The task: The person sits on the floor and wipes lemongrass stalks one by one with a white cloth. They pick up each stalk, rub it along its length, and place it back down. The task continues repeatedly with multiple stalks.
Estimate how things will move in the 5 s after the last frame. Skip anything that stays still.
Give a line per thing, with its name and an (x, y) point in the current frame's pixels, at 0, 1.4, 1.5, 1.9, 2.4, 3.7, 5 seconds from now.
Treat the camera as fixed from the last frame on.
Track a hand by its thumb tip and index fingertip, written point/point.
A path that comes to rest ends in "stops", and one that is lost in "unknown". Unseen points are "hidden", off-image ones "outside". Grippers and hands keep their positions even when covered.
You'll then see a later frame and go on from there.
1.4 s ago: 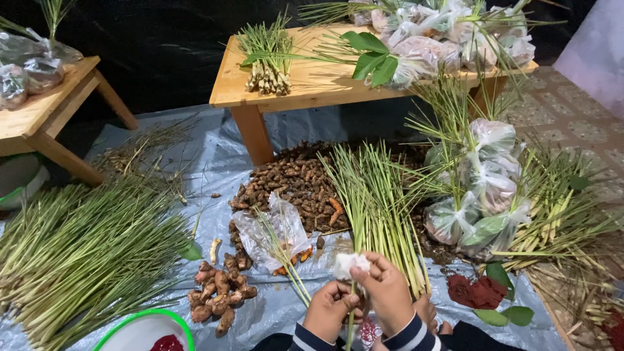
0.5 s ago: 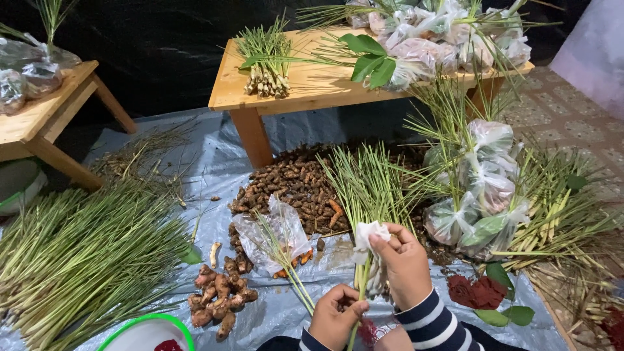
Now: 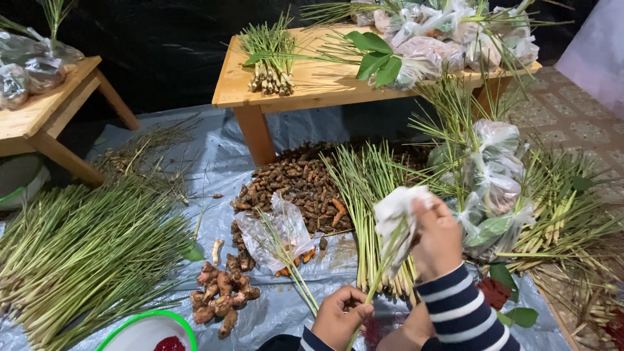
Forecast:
white cloth: (398, 216) (368, 262) (370, 265) (361, 263) (367, 266) (374, 257) (422, 245)
thin lemongrass stalk: (379, 274) (349, 271) (349, 272) (351, 270) (355, 274) (366, 276) (359, 276)
left hand: (370, 304)/(368, 305) (356, 288)/(357, 291) (354, 289)/(352, 283) (355, 291)/(353, 281) (356, 291)/(352, 284) (364, 294)/(360, 284) (358, 298)/(355, 289)
right hand: (417, 203)/(413, 197) (367, 254)/(360, 256) (395, 241)/(368, 241) (361, 266)/(363, 245) (379, 248)/(366, 248) (386, 241)/(407, 228) (413, 251)/(410, 259)

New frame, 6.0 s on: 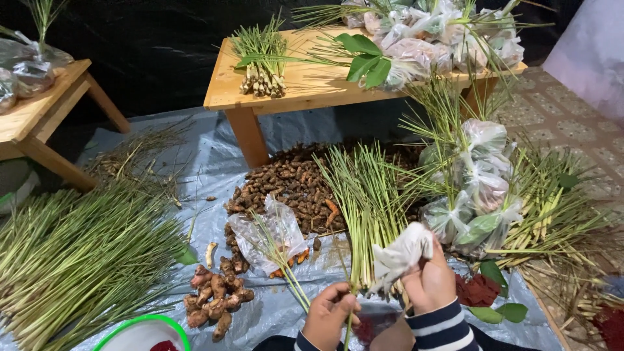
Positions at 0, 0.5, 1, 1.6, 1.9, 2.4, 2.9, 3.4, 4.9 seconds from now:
white cloth: (402, 253) (371, 252) (382, 259) (376, 262) (371, 265) (374, 263) (404, 242) (331, 281) (347, 271)
thin lemongrass stalk: (353, 280) (354, 272) (357, 275) (358, 275) (353, 272) (363, 274) (359, 278) (342, 287) (362, 230)
left hand: (352, 297)/(354, 290) (349, 290)/(353, 284) (354, 292)/(356, 288) (355, 293)/(357, 292) (349, 291)/(350, 286) (355, 297)/(357, 293) (353, 296)/(355, 291) (340, 287)/(335, 274) (354, 294)/(346, 287)
right hand: (425, 237)/(415, 231) (363, 256)/(370, 236) (367, 258)/(383, 246) (383, 252)/(386, 229) (375, 257)/(382, 219) (377, 253)/(384, 221) (430, 217)/(428, 199) (340, 288)/(342, 259) (356, 267)/(355, 254)

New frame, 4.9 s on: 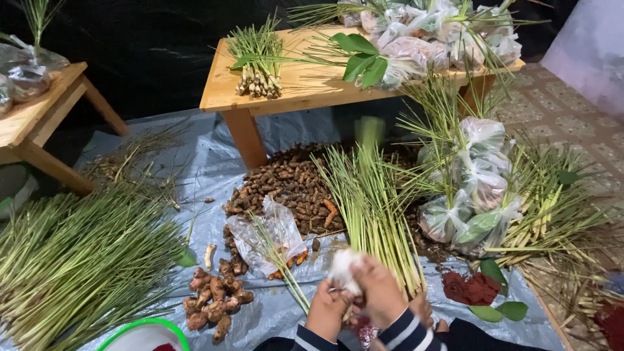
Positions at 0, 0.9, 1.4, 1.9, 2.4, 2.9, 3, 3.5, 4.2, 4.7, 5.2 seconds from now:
white cloth: (344, 270) (327, 312) (331, 320) (328, 320) (384, 324) (384, 318) (386, 317) (399, 287) (425, 284) (419, 287) (417, 284)
thin lemongrass stalk: (359, 229) (282, 255) (287, 253) (286, 255) (277, 266) stops
left hand: (352, 293)/(343, 286) (303, 272)/(306, 268) (298, 268)/(303, 255) (308, 274)/(312, 273) (293, 282)/(287, 278) (296, 286)/(285, 288) (296, 287)/(283, 287) (301, 267)/(304, 273) (347, 264)/(343, 269) (346, 273)/(344, 275) (347, 259)/(345, 257)
right hand: (353, 266)/(352, 254) (325, 304)/(323, 291) (333, 315)/(332, 300) (329, 313)/(327, 300) (385, 295)/(375, 286) (387, 285)/(379, 279) (390, 284)/(380, 279) (405, 287)/(412, 257) (440, 277)/(428, 276) (434, 276)/(429, 285) (437, 265)/(417, 263)

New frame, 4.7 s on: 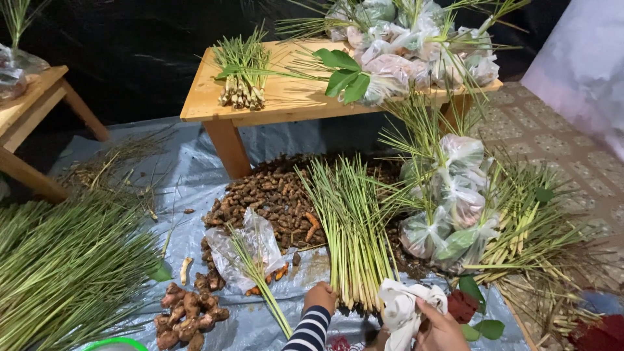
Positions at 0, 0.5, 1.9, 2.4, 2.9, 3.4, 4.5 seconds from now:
white cloth: (407, 309) (404, 307) (312, 301) (318, 321) (313, 307) (313, 307) (336, 290)
thick lemongrass stalk: hidden (335, 250) (255, 235) (251, 261) (227, 254) (238, 261) (252, 242)
left hand: (333, 292)/(330, 294) (334, 279)/(332, 276) (300, 297)/(299, 279) (284, 293)/(288, 288) (268, 293)/(274, 284) (283, 293)/(285, 291) (282, 290)/(290, 288)
right hand: (421, 297)/(416, 308) (424, 288)/(404, 285) (310, 312)/(304, 293) (314, 315)/(311, 305) (314, 309)/(305, 300) (311, 316)/(307, 327) (339, 298)/(330, 295)

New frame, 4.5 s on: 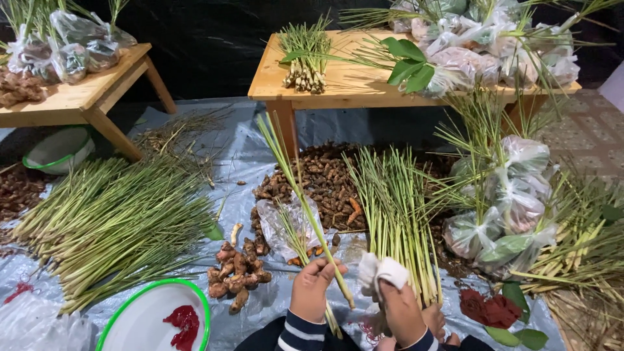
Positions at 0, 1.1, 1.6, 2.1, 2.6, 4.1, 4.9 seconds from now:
white cloth: (381, 274) (354, 262) (353, 254) (359, 236) (347, 255) (438, 203) (348, 243)
thick lemongrass stalk: (308, 214) (358, 209) (363, 220) (369, 242) (355, 240) (348, 241) (352, 238)
left hand: (332, 263)/(339, 264) (353, 273)/(361, 281) (361, 285)/(365, 287) (374, 300)/(363, 296) (359, 281)/(354, 282) (354, 281)/(347, 283) (350, 280)/(359, 282)
right hand: (384, 282)/(374, 278) (359, 270)/(348, 252) (354, 254)/(350, 245) (364, 236)/(358, 229) (353, 263)/(352, 239) (470, 176)/(436, 185) (353, 248)/(351, 229)

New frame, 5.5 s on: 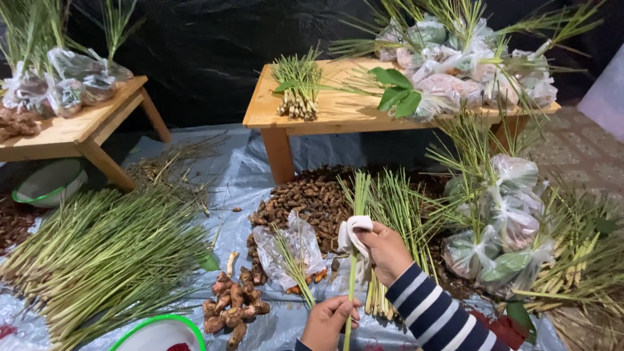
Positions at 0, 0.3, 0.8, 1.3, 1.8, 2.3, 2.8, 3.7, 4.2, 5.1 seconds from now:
white cloth: (355, 239) (349, 239) (371, 231) (394, 207) (421, 229) (357, 279) (347, 312) (362, 331) (369, 311) (361, 310)
thick lemongrass stalk: (353, 265) (352, 264) (361, 266) (369, 268) (340, 264) (365, 239) (313, 253) (309, 254) (303, 253) (321, 235)
left hand: (351, 296)/(362, 304) (351, 303)/(360, 306) (355, 302)/(364, 308) (358, 309)/(367, 314) (352, 294)/(345, 302) (332, 301)/(338, 308) (318, 255)/(327, 256) (342, 276)/(346, 278) (330, 270)/(336, 270) (351, 279)/(346, 276)
right hand: (357, 234)/(352, 224) (357, 239)/(356, 222) (376, 218)/(377, 213) (400, 194)/(398, 189) (422, 219)/(408, 210) (368, 268)/(355, 270) (346, 296)/(340, 308) (372, 302)/(360, 311) (372, 310)/(353, 284) (374, 285)/(360, 287)

